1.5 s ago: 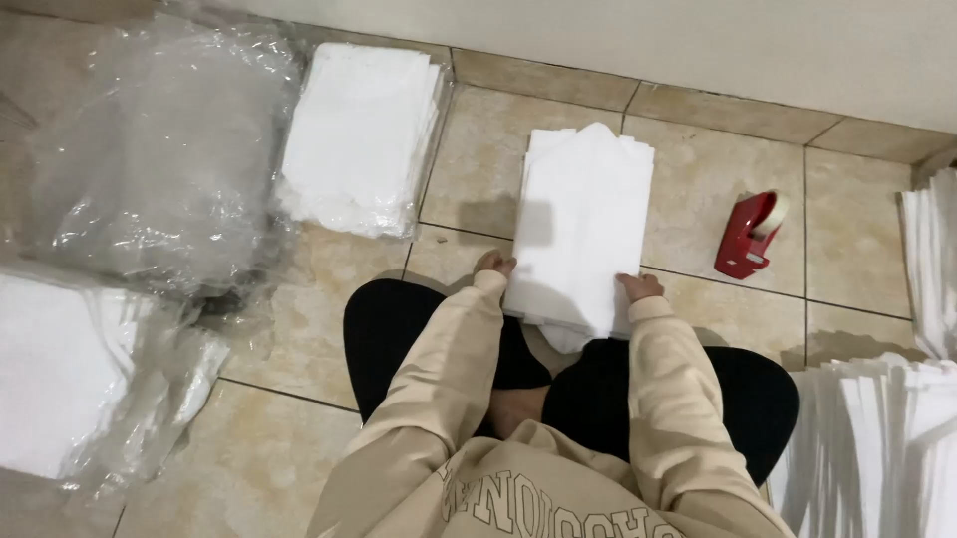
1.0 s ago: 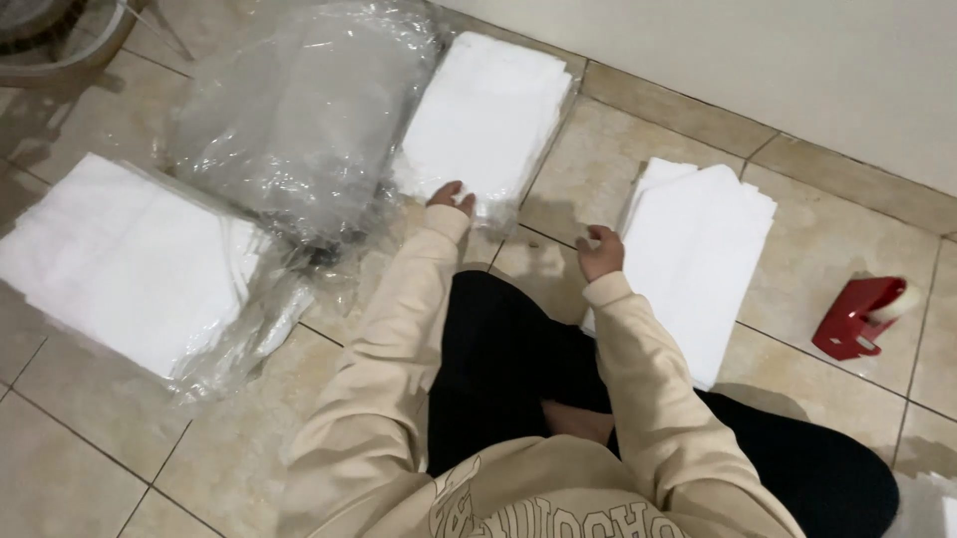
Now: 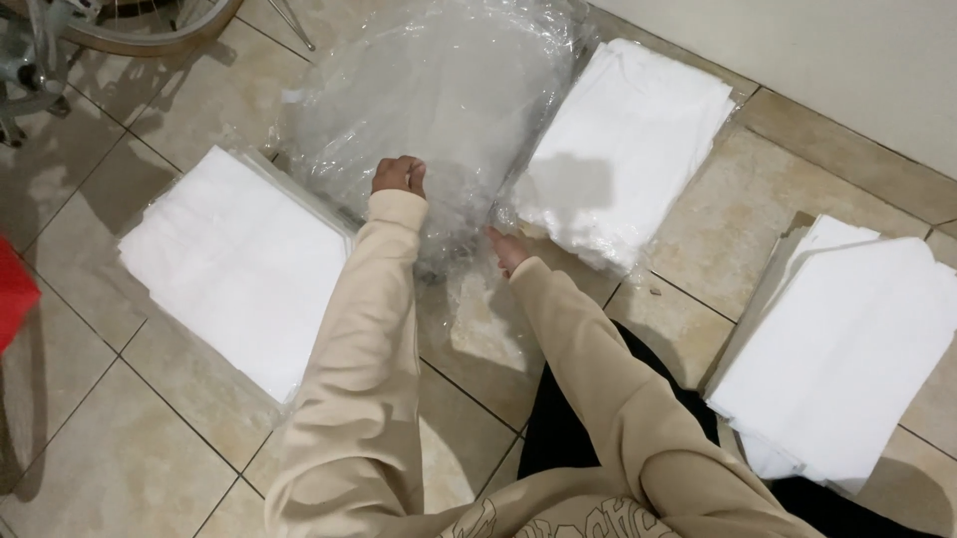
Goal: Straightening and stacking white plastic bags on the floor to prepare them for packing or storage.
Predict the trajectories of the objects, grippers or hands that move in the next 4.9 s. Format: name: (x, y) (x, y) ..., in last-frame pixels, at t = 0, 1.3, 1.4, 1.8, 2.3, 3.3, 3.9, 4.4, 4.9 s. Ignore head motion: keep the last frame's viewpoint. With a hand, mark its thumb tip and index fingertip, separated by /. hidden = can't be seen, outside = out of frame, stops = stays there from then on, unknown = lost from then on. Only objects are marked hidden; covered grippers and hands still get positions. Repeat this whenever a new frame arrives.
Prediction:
clear plastic packing bag: (431, 120) (435, 145) (436, 148) (443, 141) (442, 140) (475, 172) (779, 227) (746, 246) (710, 235)
left hand: (422, 167)/(419, 167) (399, 209)/(402, 185) (409, 207)/(414, 186) (459, 240)/(450, 234) (444, 211)/(450, 213) (398, 218)/(406, 189) (565, 285)/(616, 249) (615, 307)/(612, 290) (644, 338)/(616, 305)
right hand: (486, 228)/(501, 237) (523, 204)/(520, 202) (523, 209)/(518, 201) (533, 213)/(525, 224) (526, 213)/(520, 230) (617, 229)/(635, 196) (844, 300)/(884, 278) (774, 390)/(857, 350) (770, 358)/(773, 345)

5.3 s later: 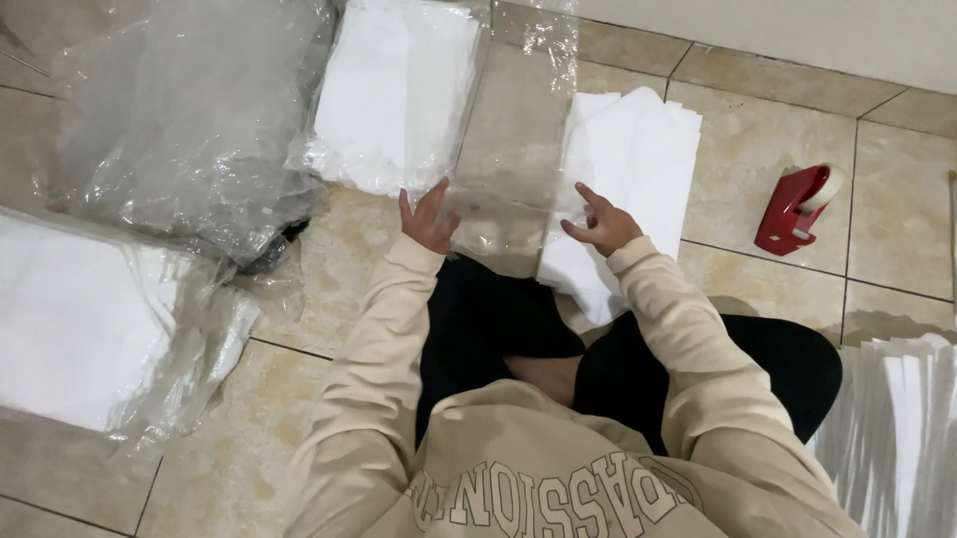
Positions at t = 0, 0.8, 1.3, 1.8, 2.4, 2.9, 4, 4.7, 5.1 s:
clear plastic packing bag: (493, 117) (457, 99) (450, 97) (457, 96) (442, 96) (431, 98) (403, 94) (432, 99) (448, 93)
left hand: (451, 213)/(456, 203) (408, 154)/(363, 71) (449, 224)/(431, 165) (438, 202)/(427, 190) (436, 212)/(425, 165) (446, 226)/(419, 172) (458, 223)/(439, 178) (442, 213)/(417, 180) (458, 216)/(454, 185)
right hand: (565, 224)/(580, 187) (599, 116)/(543, 59) (566, 165)/(537, 133) (556, 153)/(557, 150) (536, 165)/(540, 110) (542, 154)/(551, 159) (507, 122)/(475, 78) (535, 170)/(525, 162) (551, 134)/(555, 90)

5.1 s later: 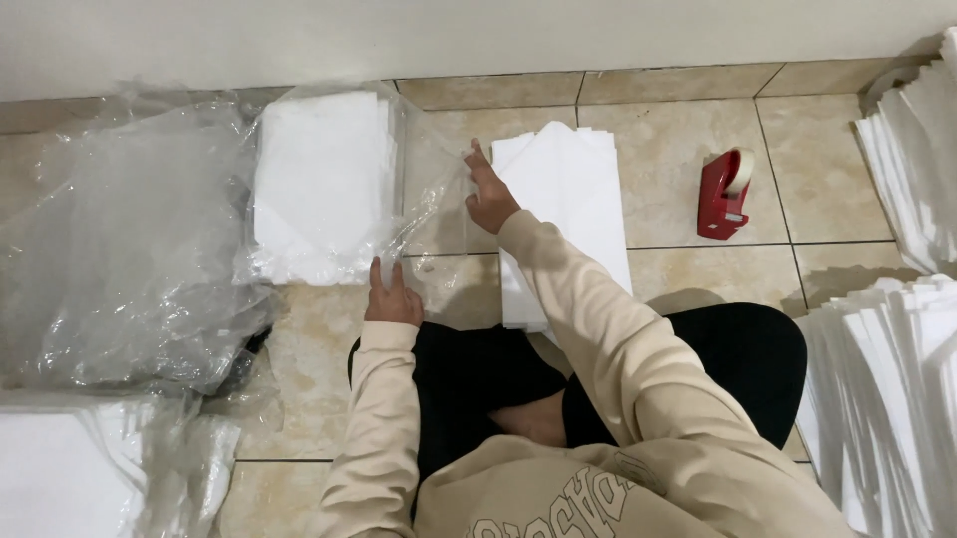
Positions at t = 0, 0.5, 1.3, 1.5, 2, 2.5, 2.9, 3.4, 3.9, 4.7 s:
clear plastic packing bag: (366, 182) (358, 195) (352, 199) (354, 199) (357, 199) (357, 197) (356, 199) (352, 204) (348, 204) (362, 211)
folded white bag with handles: (568, 221) (568, 221) (552, 235) (558, 233) (565, 237) (573, 227) (581, 239) (580, 296) (546, 318) (516, 309)
left hand: (407, 291)/(396, 263) (419, 296)/(398, 257) (415, 295)/(391, 254) (416, 294)/(392, 252) (416, 290)/(391, 254) (413, 290)/(389, 253) (412, 291)/(386, 254) (408, 292)/(375, 256) (409, 293)/(375, 256) (435, 312)/(413, 272)
right hand: (473, 194)/(466, 155) (561, 221)/(552, 203) (606, 275)/(621, 264) (614, 261)/(624, 250) (615, 246)/(629, 220) (627, 236)/(640, 206) (640, 243)/(643, 216) (637, 266)/(625, 234) (603, 280)/(587, 242) (571, 279)/(560, 243)

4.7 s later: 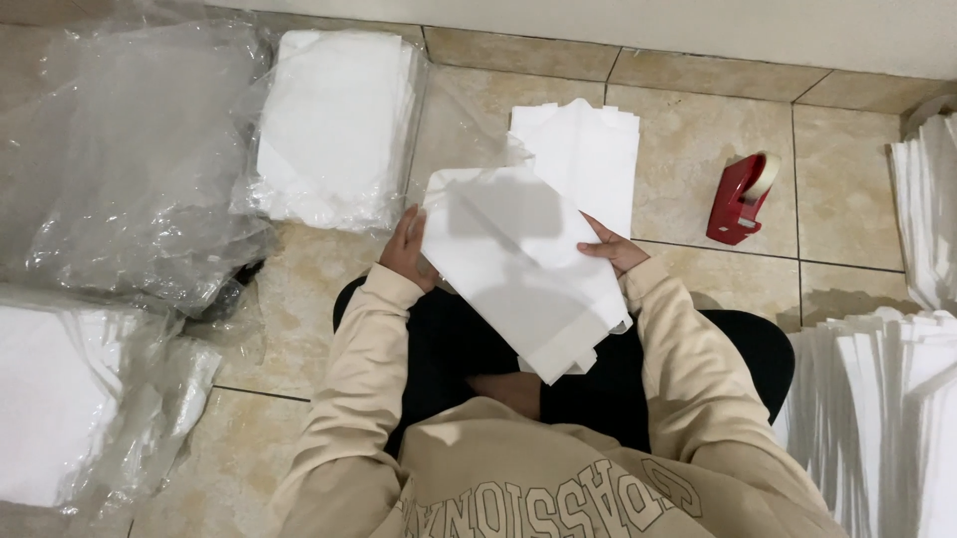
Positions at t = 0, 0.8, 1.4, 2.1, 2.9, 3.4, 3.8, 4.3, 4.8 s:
clear plastic packing bag: (381, 142) (372, 153) (391, 154) (402, 163) (404, 149) (399, 147) (384, 148) stops
folded white bag with handles: (520, 266) (481, 214) (453, 203) (456, 201) (435, 171) (426, 163) (398, 157) (391, 155) (390, 151)
left hand: (439, 259)/(423, 214) (444, 270)/(436, 223) (440, 248)/(442, 228) (437, 242)/(437, 221) (432, 256)/(418, 204) (436, 253)/(410, 203) (435, 257)/(403, 206) stops
right hand: (580, 248)/(575, 211) (537, 200)/(539, 171) (539, 183)/(548, 174) (519, 219)/(539, 218) (505, 175)/(497, 167) (486, 182)/(481, 176) (459, 197)/(471, 199) (470, 204)/(470, 198) (472, 189)/(478, 189)

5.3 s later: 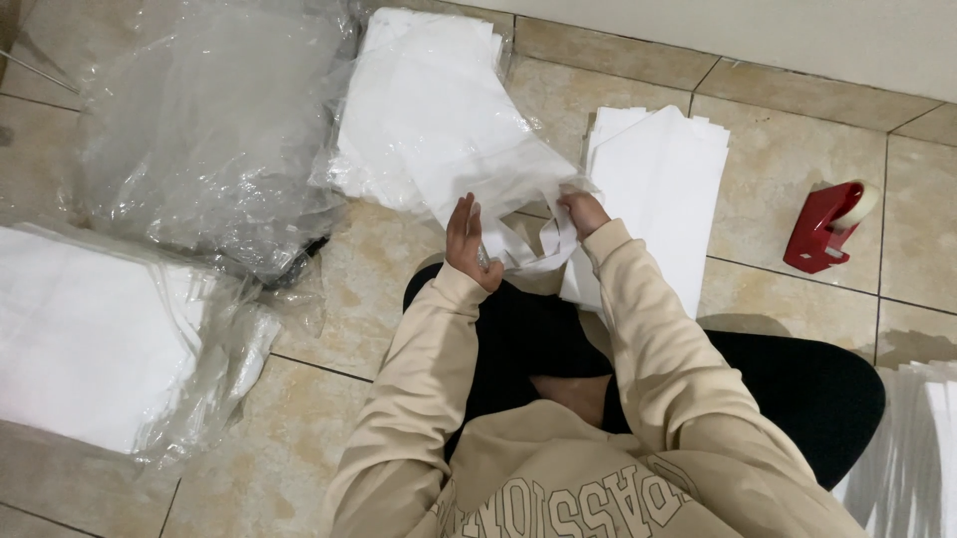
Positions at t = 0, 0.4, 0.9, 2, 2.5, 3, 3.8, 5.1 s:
clear plastic packing bag: (456, 142) (457, 144) (465, 151) (464, 151) (439, 138) (453, 127) (442, 126) (450, 135)
folded white bag with handles: (464, 146) (465, 148) (476, 151) (468, 140) (428, 117) (455, 115) (446, 117) (453, 128)
left hand: (502, 263)/(479, 206) (502, 261)/(479, 204) (500, 268)/(476, 204) (499, 254)/(499, 205) (475, 257)/(467, 220) (466, 251)/(454, 205) (469, 242)/(487, 225) (467, 251)/(465, 218)
right hand: (554, 207)/(550, 205) (568, 217)/(568, 195) (559, 205)/(555, 209) (505, 232)/(516, 216) (485, 202)/(525, 134) (494, 187)/(526, 142) (511, 204)/(516, 157) (530, 256)/(542, 238)

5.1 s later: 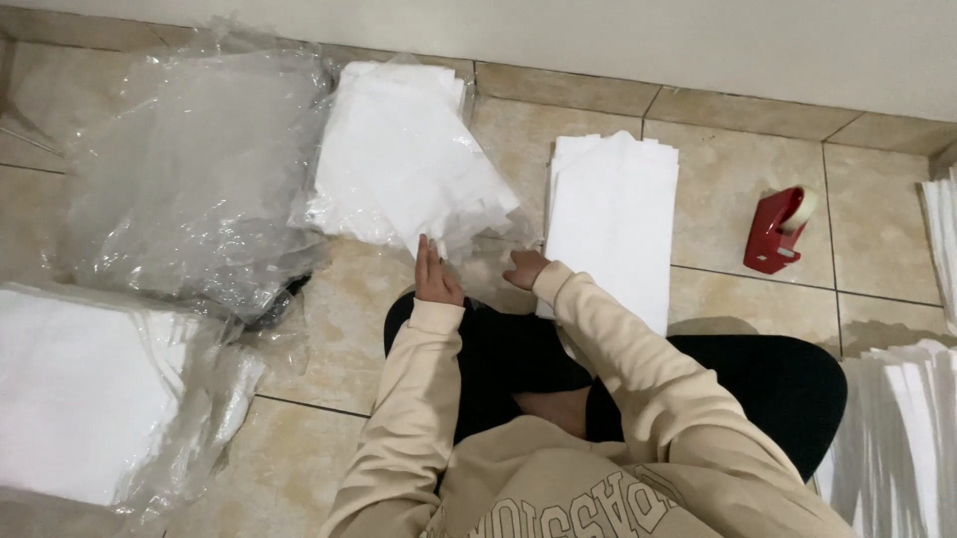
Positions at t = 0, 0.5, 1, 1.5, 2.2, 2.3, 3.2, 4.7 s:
folded white bag with handles: (419, 161) (430, 165) stops
folded white bag with handles: (610, 232) (609, 227) (610, 226) (616, 214) (589, 202) (589, 204) (615, 205) (579, 243)
right hand: (502, 274)/(513, 256) (638, 269)/(661, 263) (626, 297)/(658, 290) (683, 243)/(674, 244) (620, 270)/(645, 247) (624, 263)/(648, 252) (628, 274)/(613, 269) (606, 305)/(610, 289)

